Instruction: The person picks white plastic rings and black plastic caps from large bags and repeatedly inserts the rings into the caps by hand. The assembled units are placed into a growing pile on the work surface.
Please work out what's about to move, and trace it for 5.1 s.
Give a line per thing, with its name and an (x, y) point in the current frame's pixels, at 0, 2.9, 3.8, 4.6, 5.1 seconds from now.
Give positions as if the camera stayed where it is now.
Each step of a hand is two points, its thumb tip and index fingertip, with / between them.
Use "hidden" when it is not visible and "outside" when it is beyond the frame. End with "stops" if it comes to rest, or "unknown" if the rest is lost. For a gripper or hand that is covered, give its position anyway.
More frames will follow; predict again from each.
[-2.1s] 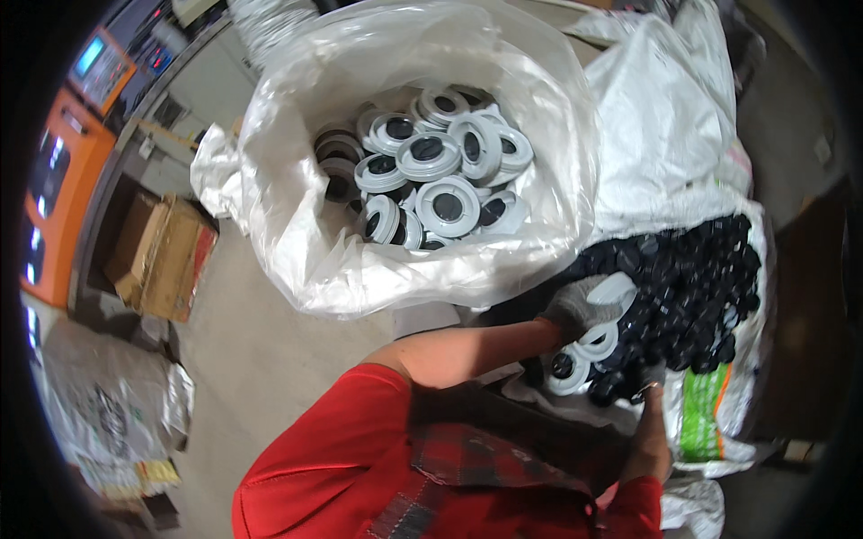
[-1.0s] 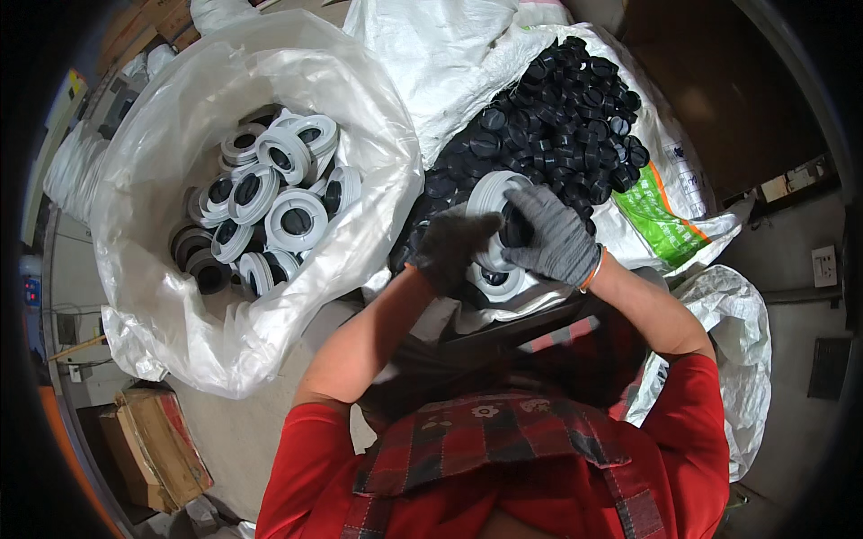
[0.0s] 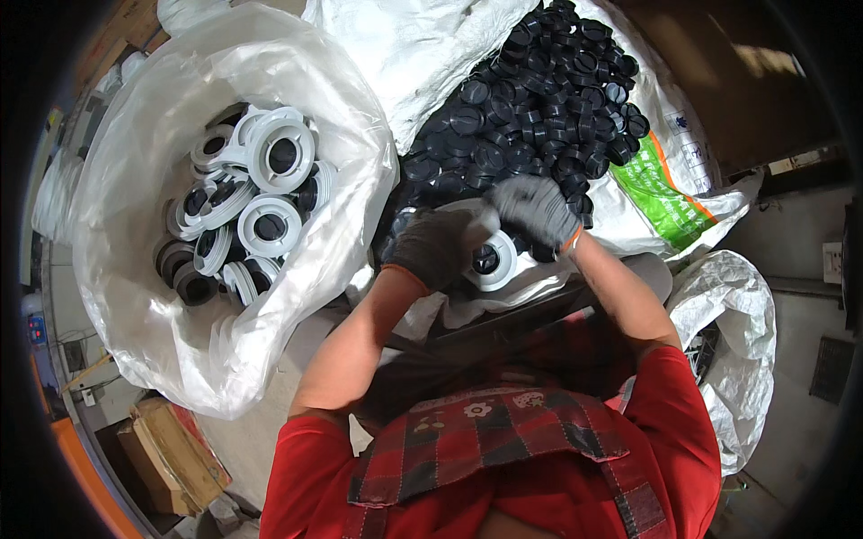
white plastic ring: (465, 221) (449, 132) (261, 121) stops
white plastic ring: (488, 259) (488, 259) (441, 169) (478, 209) (512, 183)
black plastic cap: hidden hidden (522, 213) (486, 226) (503, 179)
left hand: (478, 234)/(482, 212) (446, 210)/(423, 153) (453, 200)/(449, 201) (464, 202)/(473, 207) (491, 249)/(501, 203)
right hand: (497, 202)/(494, 194) (487, 183)/(481, 175) (514, 231)/(520, 210) (500, 245)/(478, 185) (494, 215)/(491, 176)

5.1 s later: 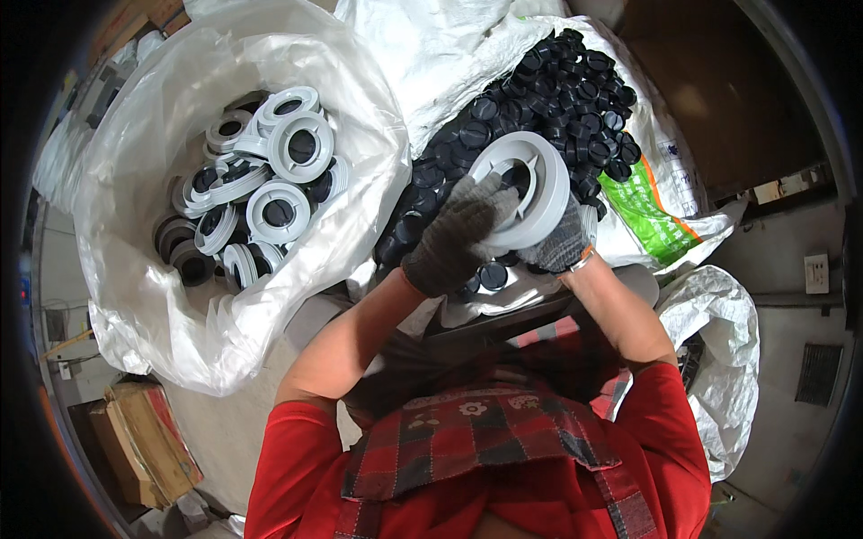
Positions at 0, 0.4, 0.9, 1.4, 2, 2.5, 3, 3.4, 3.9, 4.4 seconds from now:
white plastic ring: (518, 190) (527, 195) (485, 209) (485, 212) (491, 193) (485, 187) (375, 118) (254, 149) stops
white plastic ring: (593, 221) (593, 221) (593, 221) (593, 221) (593, 221) (593, 221) (571, 194) (560, 181) (494, 203) (569, 185)
black plastic cap: (515, 181) (509, 198) (502, 218) (499, 214) (513, 195) (502, 194) (366, 162) (253, 149) stops
thin white plastic sprue: hidden hidden hidden hidden hidden hidden hidden (552, 182) (537, 201) (454, 169)
left hand: (501, 241)/(514, 200) (507, 250)/(511, 202) (491, 245)/(497, 219) (489, 220)/(497, 213) (500, 240)/(503, 214) (500, 228)/(493, 210) (427, 169)/(378, 125) (484, 216)/(467, 187) (473, 202)/(487, 206) (428, 171)/(427, 167)
right hand: (502, 215)/(502, 180) (560, 189)/(527, 181) (499, 248)/(502, 186) (505, 245)/(491, 204) (502, 208)/(514, 174) (501, 202)/(505, 191) (543, 187)/(566, 179) (573, 187)/(577, 178) (500, 199)/(510, 187) (588, 178)/(575, 186)

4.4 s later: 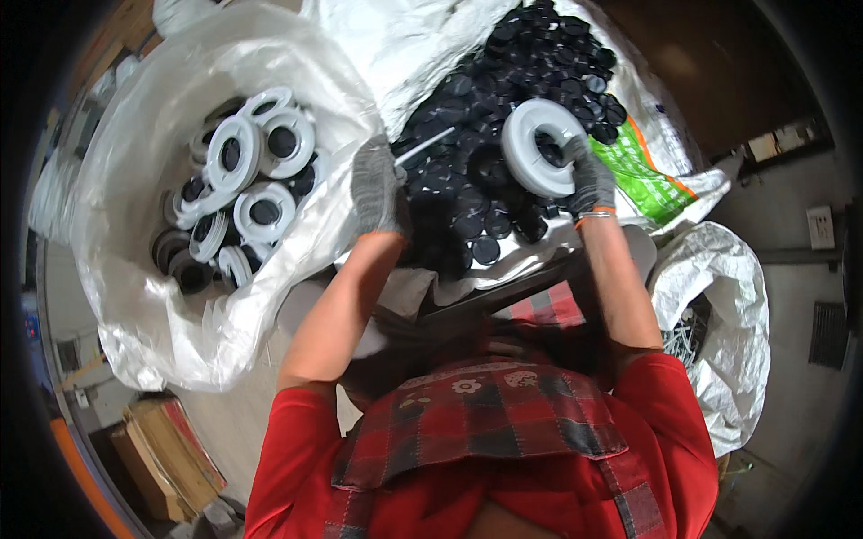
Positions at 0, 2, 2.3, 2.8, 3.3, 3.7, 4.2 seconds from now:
white plastic ring: (543, 147) (452, 188) (460, 181) (466, 185) (475, 177) (473, 170) (173, 157)
black plastic cap: hidden (473, 200) (487, 189) (492, 195) (498, 180) (477, 165) hidden
left hand: (397, 151)/(396, 148) (467, 223)/(461, 204) (465, 202)/(468, 198) (475, 214)/(471, 193) (483, 230)/(467, 180) (469, 229)/(469, 178) (298, 170)/(297, 153)
right hand: (564, 138)/(554, 149) (472, 224)/(470, 164) (468, 219)/(486, 166) (474, 211)/(495, 173) (480, 200)/(496, 170) (509, 161)/(480, 177) (533, 243)/(533, 229)

